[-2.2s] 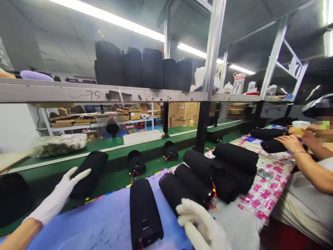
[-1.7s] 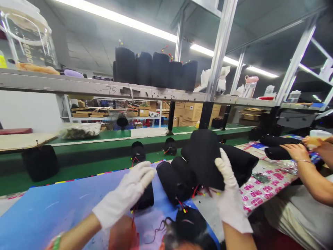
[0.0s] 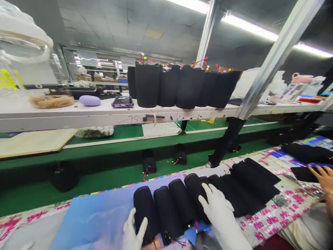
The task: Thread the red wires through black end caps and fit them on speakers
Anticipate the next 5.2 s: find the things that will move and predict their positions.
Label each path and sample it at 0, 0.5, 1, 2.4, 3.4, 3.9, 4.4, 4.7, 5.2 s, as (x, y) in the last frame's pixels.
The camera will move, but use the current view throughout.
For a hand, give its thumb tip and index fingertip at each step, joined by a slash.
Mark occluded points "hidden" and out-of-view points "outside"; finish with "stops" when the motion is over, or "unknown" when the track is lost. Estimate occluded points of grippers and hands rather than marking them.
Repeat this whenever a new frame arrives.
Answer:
black fabric speaker: (149, 162) (147, 165) (215, 177) (218, 186) stops
black fabric speaker: (146, 212) (144, 209) (145, 214) (132, 211) (131, 210) (132, 212) (129, 215) (131, 213) (128, 217)
right hand: (198, 192)/(199, 182) (145, 159)/(148, 157) (216, 182)/(224, 172) (126, 232)/(135, 195) (119, 239)/(136, 193) (131, 236)/(131, 192) (136, 197)/(132, 193) (141, 198)/(134, 192) (138, 202)/(132, 194)

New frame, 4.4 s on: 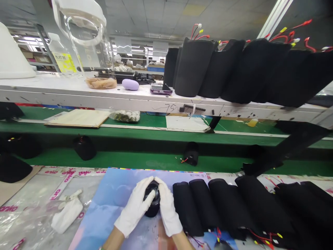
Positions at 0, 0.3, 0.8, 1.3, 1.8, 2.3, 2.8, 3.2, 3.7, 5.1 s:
black fabric speaker: (152, 198) (153, 197) (152, 200) (152, 198) (150, 190) (148, 189) (148, 191) (148, 190) (151, 189) (152, 189)
left hand: (153, 192)/(153, 180) (149, 188)/(149, 178) (143, 188)/(147, 177) (145, 197)/(144, 191) (147, 200)/(135, 182) (145, 203)/(148, 199) (145, 200)/(149, 193) (129, 190)/(130, 181) (145, 213)/(147, 207) (145, 197)/(152, 197)
right hand: (159, 185)/(155, 179) (165, 187)/(157, 179) (161, 190)/(155, 180) (159, 187)/(159, 176) (154, 205)/(160, 187) (157, 199)/(153, 193) (161, 195)/(161, 191) (159, 202)/(159, 193) (158, 172)/(158, 167) (170, 193)/(166, 183)

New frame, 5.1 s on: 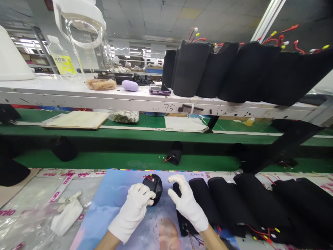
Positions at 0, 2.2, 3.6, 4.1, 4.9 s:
black fabric speaker: (175, 153) (241, 181) (204, 173) stops
black fabric speaker: (152, 189) (128, 147) stops
black fabric speaker: (184, 208) (184, 208) (154, 196) stops
left hand: (146, 196)/(153, 197) (142, 162)/(130, 155) (159, 208)/(146, 181) (160, 210)/(146, 183) (160, 205)/(146, 180)
right hand: (171, 192)/(166, 182) (240, 189)/(246, 169) unknown

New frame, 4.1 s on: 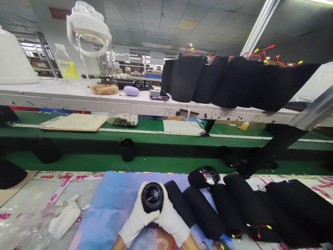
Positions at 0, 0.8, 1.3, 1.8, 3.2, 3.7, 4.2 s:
black fabric speaker: (152, 198) (155, 197) (154, 199) (152, 202) (142, 207) (135, 197) (131, 200)
left hand: (158, 211)/(145, 185) (158, 207)/(145, 182) (155, 206)/(147, 183) (155, 205)/(150, 185) (130, 194)/(129, 188) (137, 207)/(122, 189) (120, 218)/(115, 209)

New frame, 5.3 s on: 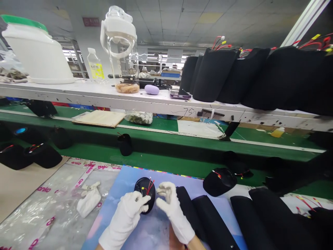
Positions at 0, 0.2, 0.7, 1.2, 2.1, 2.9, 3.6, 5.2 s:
black fabric speaker: (213, 224) (213, 224) (213, 224) (213, 224) (213, 224) (213, 224) (222, 225) (237, 233)
black fabric speaker: (145, 194) (146, 194) (153, 194) (156, 186) (155, 193) (156, 189) (149, 150) (148, 148)
black fabric speaker: (189, 212) (189, 212) (189, 212) (189, 212) (189, 212) (189, 212) (189, 212) (173, 202)
left hand: (141, 202)/(151, 198) (135, 197)/(135, 187) (150, 216)/(151, 210) (149, 201)/(152, 199) (146, 198)/(154, 199) (154, 206)/(139, 188) (150, 150)/(139, 142) (175, 220)/(159, 181)
right hand: (158, 197)/(161, 190) (166, 202)/(164, 195) (161, 179)/(162, 172) (160, 205)/(155, 199) (165, 201)/(164, 194) (162, 184)/(159, 184) (219, 219)/(231, 210) (166, 224)/(179, 192)

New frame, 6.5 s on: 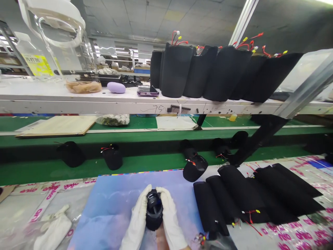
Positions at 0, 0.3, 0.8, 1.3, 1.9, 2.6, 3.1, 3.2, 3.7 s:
black fabric speaker: (154, 209) (153, 210) (152, 208) (150, 202) (149, 192) (147, 192) (145, 192) (145, 193) (144, 196)
left hand: (143, 194)/(148, 187) (142, 193)/(146, 187) (149, 202)/(147, 189) (139, 198)/(140, 187) (146, 211)/(149, 208) (139, 197)/(136, 191) (136, 204)/(146, 203) (136, 202)/(145, 204) (135, 206)/(136, 197)
right hand: (160, 192)/(155, 191) (159, 191)/(156, 186) (154, 217)/(157, 191) unknown

